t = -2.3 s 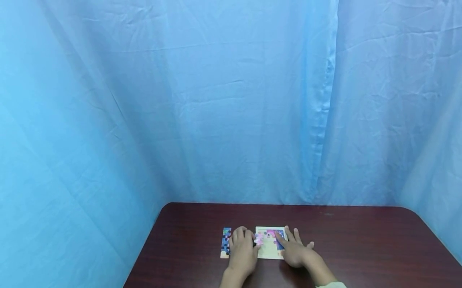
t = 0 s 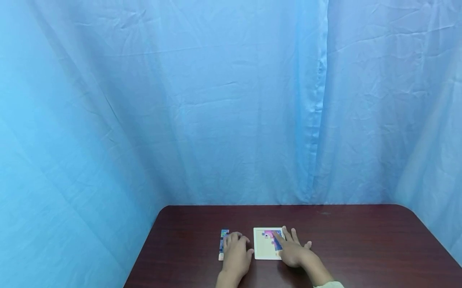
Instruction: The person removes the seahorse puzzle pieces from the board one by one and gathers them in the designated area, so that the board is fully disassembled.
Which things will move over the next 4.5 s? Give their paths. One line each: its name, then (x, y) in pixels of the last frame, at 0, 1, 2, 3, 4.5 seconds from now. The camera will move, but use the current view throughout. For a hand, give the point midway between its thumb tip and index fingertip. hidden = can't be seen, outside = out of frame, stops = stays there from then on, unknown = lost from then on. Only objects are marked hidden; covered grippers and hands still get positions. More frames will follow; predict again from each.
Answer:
left hand: (254, 245) (267, 239) stops

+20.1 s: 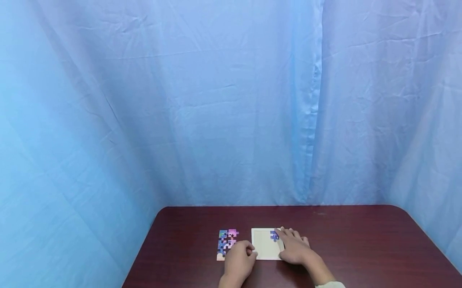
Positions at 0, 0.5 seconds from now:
left hand: (258, 250) (273, 245)

